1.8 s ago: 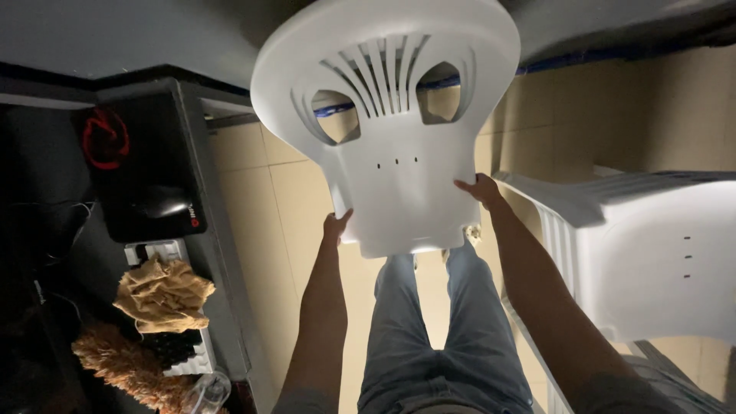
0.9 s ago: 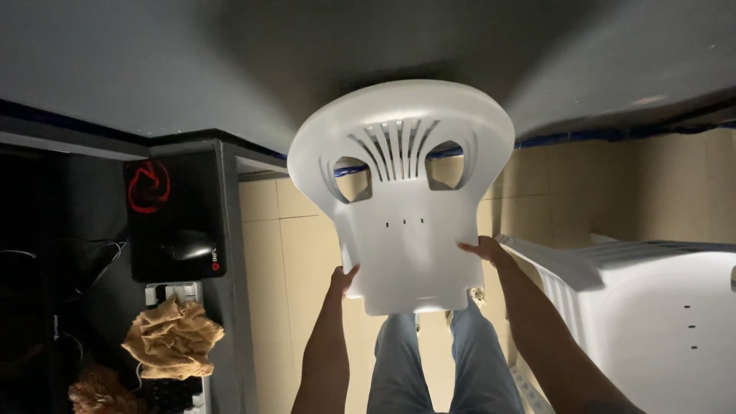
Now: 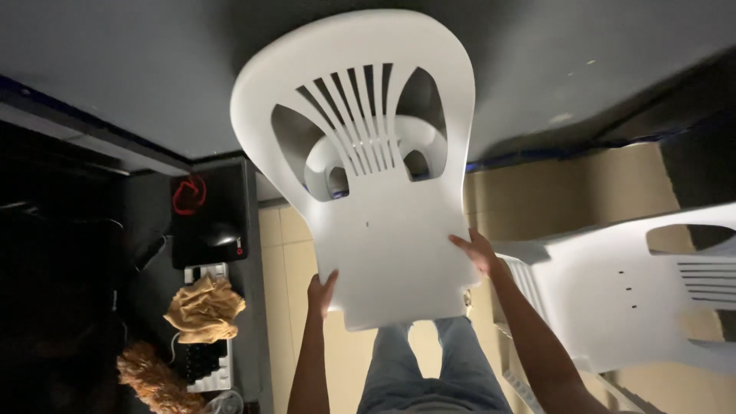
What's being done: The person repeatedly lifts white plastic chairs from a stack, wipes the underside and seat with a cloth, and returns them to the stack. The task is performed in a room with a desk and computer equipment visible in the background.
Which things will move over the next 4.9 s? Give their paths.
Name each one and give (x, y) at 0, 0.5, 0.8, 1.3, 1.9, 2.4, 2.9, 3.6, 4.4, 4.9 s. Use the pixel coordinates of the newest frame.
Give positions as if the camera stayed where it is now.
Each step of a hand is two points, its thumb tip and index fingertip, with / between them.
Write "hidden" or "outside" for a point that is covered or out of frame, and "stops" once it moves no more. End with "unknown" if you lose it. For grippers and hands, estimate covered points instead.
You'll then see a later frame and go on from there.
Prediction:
white plastic chair: (377, 182) (415, 216) (515, 248) outside outside (696, 124) (599, 160) (728, 266) stops
left hand: (337, 271)/(330, 272) (326, 303)/(316, 297) (367, 300)/(358, 288) (530, 241)/(504, 212) (572, 193)/(547, 184) (526, 165)/(508, 159) (493, 182)/(468, 172) (471, 232)/(459, 219) (378, 297)/(374, 283) (114, 387)/(102, 382)
right hand: (449, 237)/(454, 235) (495, 307)/(495, 296) (573, 368)/(564, 349) outside/(723, 345) outside/(714, 279) (659, 237)/(639, 237) (573, 248)/(567, 263) (570, 261)/(573, 262) (433, 296)/(437, 281) (196, 354)/(194, 336)

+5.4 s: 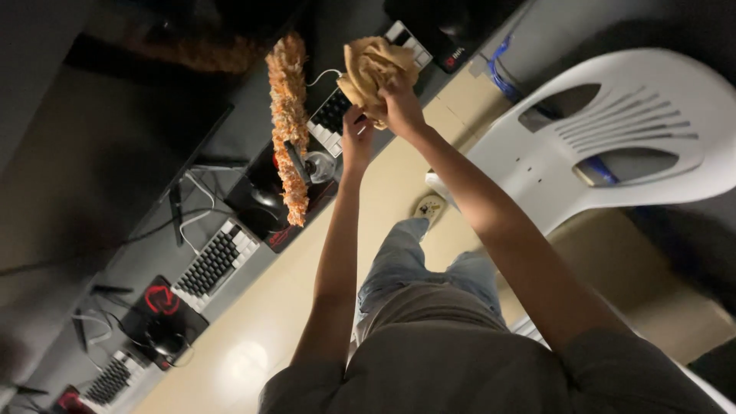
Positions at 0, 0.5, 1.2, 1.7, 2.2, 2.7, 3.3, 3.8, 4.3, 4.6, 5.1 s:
tan cleaning cloth: (377, 71) (464, 138) (645, 160) (668, 134) (614, 127) (616, 114) (556, 117) (534, 142) (538, 189) (531, 172) (531, 206)
left hand: (371, 122)/(356, 105) (466, 152)/(466, 133) (682, 129)/(691, 121) (699, 92)/(706, 69) (687, 64)/(691, 59) (662, 49)/(674, 56) (585, 83)/(589, 87) (554, 95)/(565, 102) (531, 150)/(525, 138) (527, 143)/(524, 137) (531, 162)/(529, 148)
right hand: (375, 109)/(381, 92) (507, 142)/(517, 125) outside outside (666, 133)/(692, 115) (642, 94)/(663, 85) (573, 118)/(585, 105) (545, 124)/(549, 122) (556, 180)/(566, 169) (531, 164)/(544, 153) (525, 193)/(536, 185)

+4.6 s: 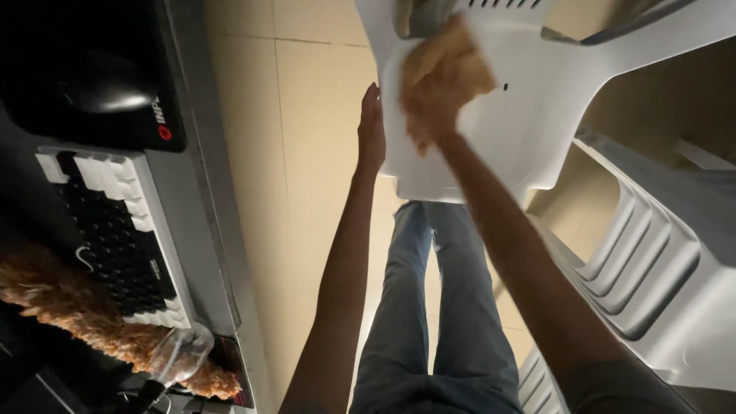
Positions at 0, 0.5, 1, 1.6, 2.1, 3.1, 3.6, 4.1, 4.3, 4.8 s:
tan cleaning cloth: (446, 69) (478, 109) (430, 136) (497, 50) (441, 66) outside outside (477, 52) (500, 64) outside
left hand: (377, 102)/(373, 85) (403, 121)/(389, 99) (416, 142)/(395, 114) (423, 151)/(406, 116) (411, 43)/(393, 13) outside (510, 2)/outside (476, 42)/outside (499, 59)/(494, 12) (665, 24)/outside
right hand: (411, 110)/(416, 81) (436, 147)/(443, 123) (400, 175)/(402, 151) (467, 84)/(472, 50) (447, 118)/(427, 91) outside outside (469, 83)/(448, 65) (488, 75)/(472, 61) outside

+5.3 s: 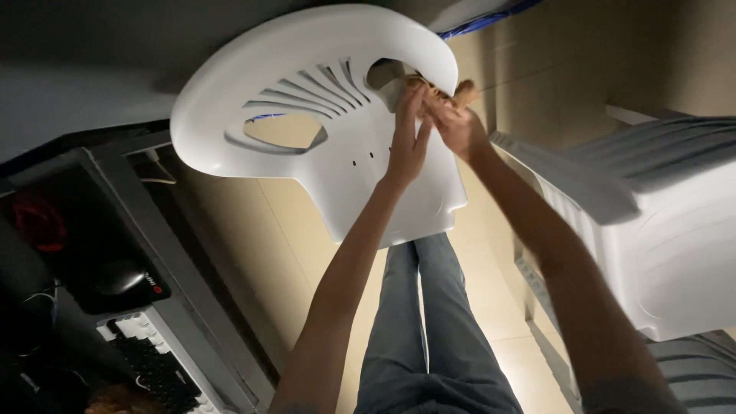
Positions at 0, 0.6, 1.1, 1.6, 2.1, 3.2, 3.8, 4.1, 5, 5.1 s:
white plastic chair: (360, 127) (360, 127) (360, 127) (360, 127) (360, 127) (405, 97) (400, 113) (399, 131) (388, 136) (387, 139)
tan cleaning cloth: (440, 94) (396, 173) (338, 250) (172, 365) (178, 350) stops
left hand: (430, 118)/(422, 86) (402, 203)/(387, 182) (344, 264)/(320, 252) (172, 399)/(142, 406) (230, 344)/(198, 348) (378, 180)/(350, 179) (380, 194)/(363, 195) (378, 209)/(364, 210) (367, 218)/(360, 213) (366, 220)/(357, 216)
right hand: (433, 116)/(423, 96) (394, 185)/(385, 180) (338, 270)/(332, 248) (187, 380)/(174, 370) (244, 324)/(220, 307) (472, 135)/(494, 122) (467, 152)/(489, 135) (466, 170)/(485, 161) (452, 176)/(461, 162) (452, 180)/(462, 164)

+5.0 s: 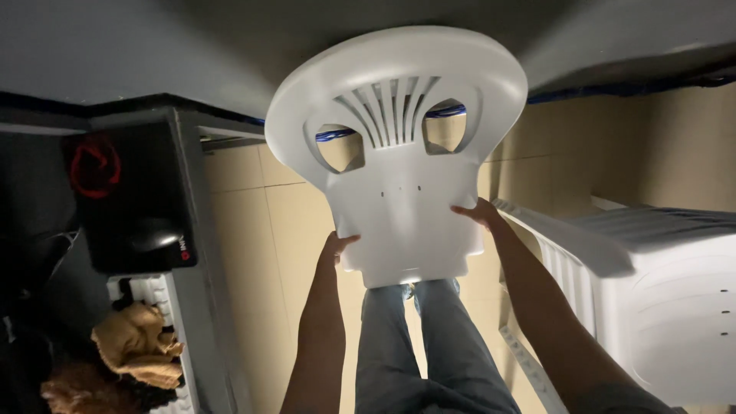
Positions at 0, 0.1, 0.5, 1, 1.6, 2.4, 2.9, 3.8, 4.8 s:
white plastic chair: (397, 161) (395, 163) (393, 156) (396, 214) (548, 370) outside outside outside outside
left hand: (361, 236)/(355, 232) (360, 238)/(351, 234) (350, 243)/(335, 237) (329, 305)/(308, 289) (358, 370)/(345, 340) outside outside (573, 69)/(525, 48) (503, 130)/(516, 64)
right hand: (450, 210)/(460, 199) (450, 213)/(461, 201) (457, 217)/(476, 205) (471, 277)/(490, 261) (554, 410)/(552, 381) outside outside (697, 221)/(662, 236) (614, 249)/(611, 243)

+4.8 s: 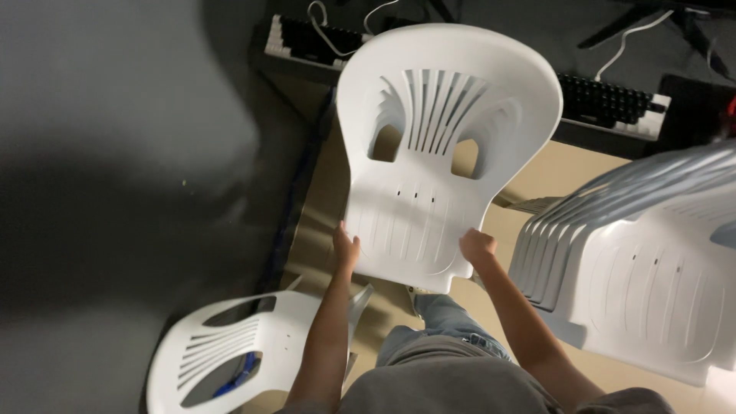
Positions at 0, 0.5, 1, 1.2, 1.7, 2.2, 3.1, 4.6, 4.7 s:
white plastic chair: (423, 167) (571, 230) stops
tan cleaning cloth: outside outside outside outside outside outside (324, 208) (331, 206) (327, 216)
left hand: (356, 235)/(341, 217) (466, 279)/(464, 269) (417, 336)/(412, 327) (385, 373)/(380, 366) outside outside (312, 238)/(301, 230) (295, 235)/(298, 228) (298, 237)/(299, 232)
right hand: (465, 243)/(468, 241) (519, 284)/(530, 277) (468, 322)/(465, 308) (438, 350)/(436, 336) outside/(329, 411) outside/(283, 411) (326, 231)/(321, 211) (324, 222)/(324, 207) (323, 237)/(325, 223)

